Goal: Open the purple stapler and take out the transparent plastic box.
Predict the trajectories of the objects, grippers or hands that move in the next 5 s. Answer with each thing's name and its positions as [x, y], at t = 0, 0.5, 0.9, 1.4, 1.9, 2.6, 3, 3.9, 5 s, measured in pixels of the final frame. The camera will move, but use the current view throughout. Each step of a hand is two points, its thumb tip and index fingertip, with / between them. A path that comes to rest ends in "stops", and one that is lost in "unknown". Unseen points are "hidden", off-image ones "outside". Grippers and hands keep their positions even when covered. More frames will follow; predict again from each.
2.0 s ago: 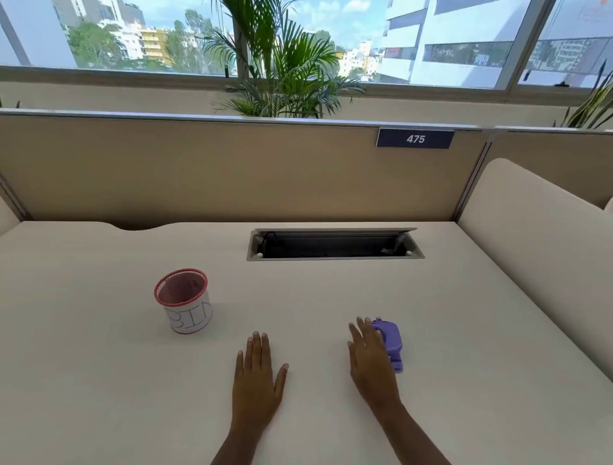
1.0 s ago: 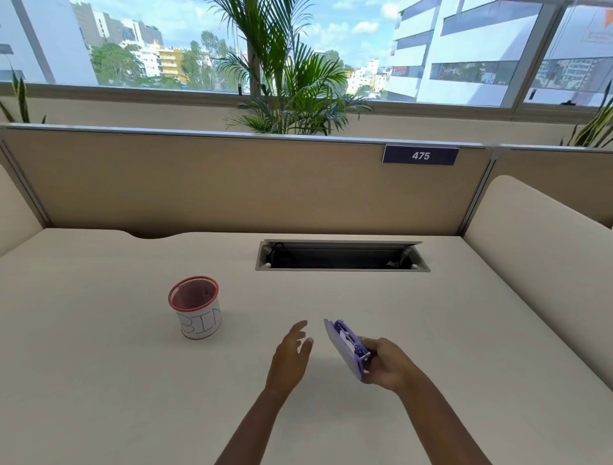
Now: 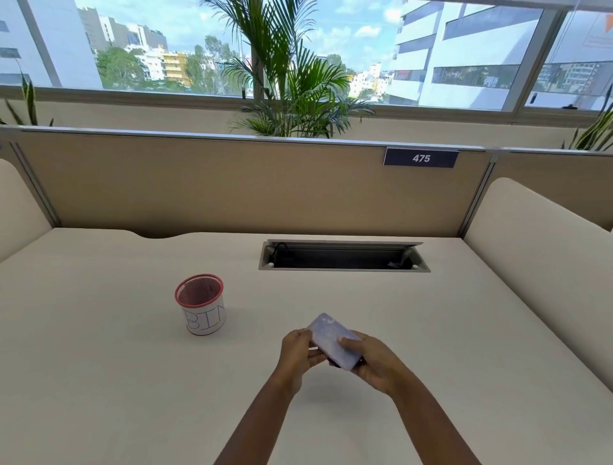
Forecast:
purple hole punch (stapler): [335, 343] [306, 332] [293, 329] [296, 324] [312, 334] [309, 335] [310, 333] [328, 312] [316, 332]
left hand: [316, 332]/[328, 332] [292, 317]/[321, 320] [277, 311]/[304, 304] [283, 305]/[307, 300] [298, 311]/[318, 317] [298, 310]/[321, 314] [299, 311]/[320, 308] [311, 321]/[330, 313] [301, 319]/[319, 315]
right hand: [338, 340]/[328, 335] [306, 347]/[290, 331] [313, 326]/[308, 323] [318, 331]/[298, 335] [319, 302]/[312, 314] [310, 301]/[310, 317] [312, 309]/[306, 312] [334, 293]/[329, 301] [320, 309]/[318, 311]

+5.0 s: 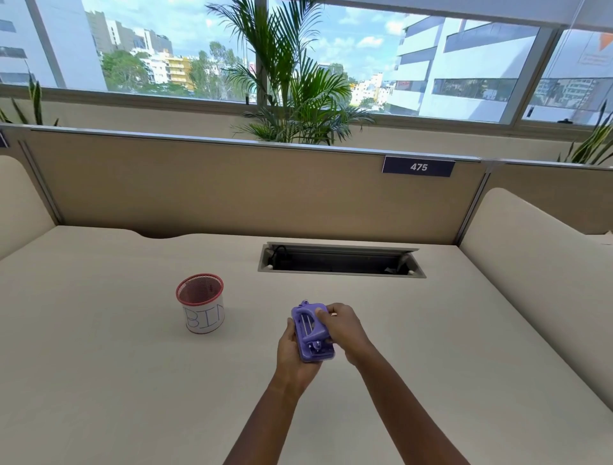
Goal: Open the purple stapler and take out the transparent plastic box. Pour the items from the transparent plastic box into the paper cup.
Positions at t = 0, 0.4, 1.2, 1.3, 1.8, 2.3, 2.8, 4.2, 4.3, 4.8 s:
purple hole punch (stapler): [312, 332] [326, 311] [347, 312] [347, 311] [348, 317] [363, 360] [366, 350] stops
transparent plastic tray: hidden [309, 329] [316, 332] [315, 332] [307, 335] [297, 343] [301, 338] [258, 287] [246, 283] [213, 279]
left hand: [299, 319]/[316, 315] [297, 312]/[319, 304] [302, 313]/[320, 303] [301, 312]/[320, 303] [289, 319]/[313, 310] [282, 328]/[303, 319] [284, 324]/[307, 320] [214, 292]/[191, 273] [213, 291]/[178, 271] [214, 296]/[183, 283]
right hand: [317, 309]/[316, 311] [332, 313]/[319, 306] [345, 313]/[336, 308] [345, 312]/[336, 309] [351, 303]/[340, 306] [371, 344]/[369, 346] [373, 340]/[382, 340] [255, 303]/[274, 286] [244, 300]/[263, 280] [215, 295]/[226, 271]

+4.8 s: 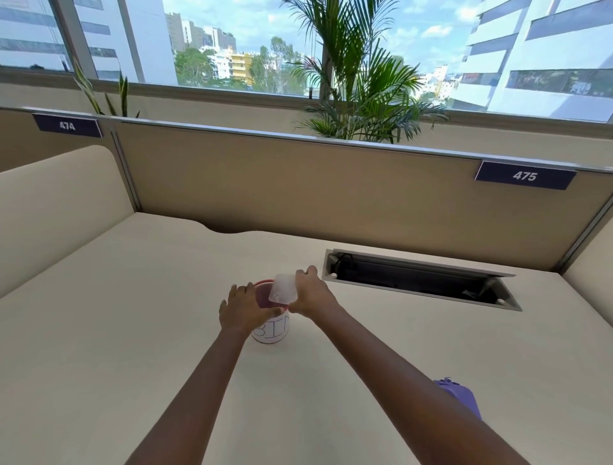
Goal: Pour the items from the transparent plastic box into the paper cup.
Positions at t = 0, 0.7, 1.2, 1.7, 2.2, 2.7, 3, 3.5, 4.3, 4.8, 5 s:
transparent plastic tray: [284, 290] [267, 296] [266, 295] [267, 295] [267, 294] [267, 296] [270, 282] [284, 291] [286, 290] [291, 290] [292, 285]
left hand: [284, 307]/[251, 287] [284, 309]/[253, 289] [283, 309]/[253, 289] [284, 310]/[255, 289] [284, 308]/[257, 290] [285, 306]/[257, 291] [284, 308]/[253, 290] [284, 307]/[253, 287] [283, 307]/[250, 286] [283, 307]/[251, 286] [266, 287]/[253, 272]
right hand: [287, 308]/[298, 282] [280, 303]/[269, 279] [279, 298]/[259, 277] [278, 298]/[262, 273] [285, 287]/[273, 285] [287, 288]/[273, 281] [291, 275]/[287, 267] [302, 306]/[304, 299] [302, 307]/[305, 302] [303, 311]/[307, 307] [300, 310]/[303, 302]

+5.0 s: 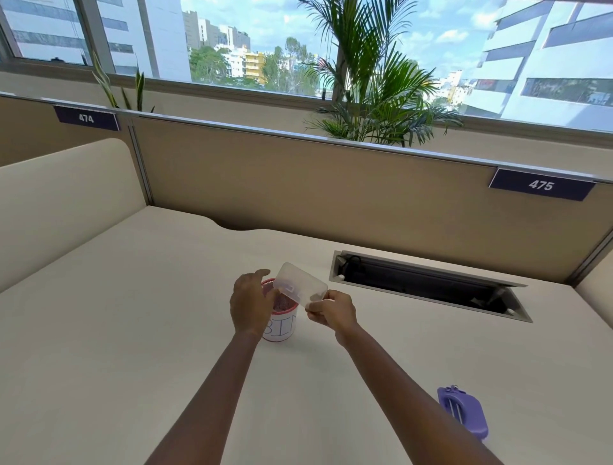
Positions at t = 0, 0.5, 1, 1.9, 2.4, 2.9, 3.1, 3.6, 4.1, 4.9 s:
transparent plastic tray: [301, 285] [298, 279] [297, 282] [288, 291] [303, 284] [297, 289] [310, 305] [324, 317] stops
left hand: [275, 286]/[263, 270] [272, 278]/[271, 276] [277, 281]/[274, 281] [295, 301]/[260, 272] [292, 301]/[267, 280] [276, 279]/[273, 270] [289, 289]/[289, 279] [300, 300]/[303, 294] [307, 297]/[311, 296] [305, 293]/[304, 296]
right hand: [308, 310]/[311, 302] [308, 304]/[306, 290] [306, 302]/[305, 290] [311, 297]/[310, 299] [308, 310]/[316, 305] [298, 314]/[299, 303] [300, 307]/[300, 303] [312, 313]/[310, 309] [315, 318]/[315, 314] [314, 316]/[313, 314]

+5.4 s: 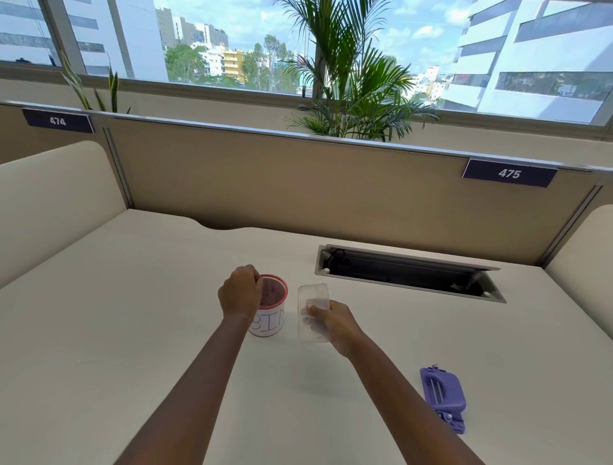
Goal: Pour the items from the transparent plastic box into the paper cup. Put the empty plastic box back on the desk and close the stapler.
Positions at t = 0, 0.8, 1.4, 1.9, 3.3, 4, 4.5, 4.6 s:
transparent plastic tray: [314, 313] [362, 338] [381, 377] stops
left hand: [258, 275]/[255, 279] [275, 298]/[276, 291] [322, 375]/[317, 351] [320, 390]/[312, 366] [318, 393]/[311, 369] [318, 394]/[311, 370] [313, 393]/[310, 370] [309, 392]/[309, 371]
right hand: [309, 309]/[304, 310] [359, 340]/[359, 338] [393, 376]/[394, 367] outside/[358, 464] [380, 444]/[368, 449] [366, 454]/[356, 425] [394, 464]/[377, 438] outside/[383, 453]

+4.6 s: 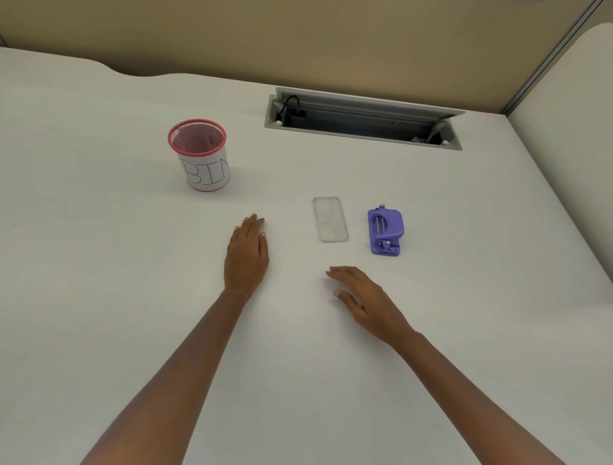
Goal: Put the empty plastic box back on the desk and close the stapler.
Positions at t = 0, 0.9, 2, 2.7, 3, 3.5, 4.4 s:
right hand: [335, 290]/[326, 273] [338, 299]/[328, 304] [327, 310]/[331, 311] [320, 297]/[317, 297] [330, 300]/[329, 305] [345, 336]/[336, 323] [324, 292]/[317, 289]

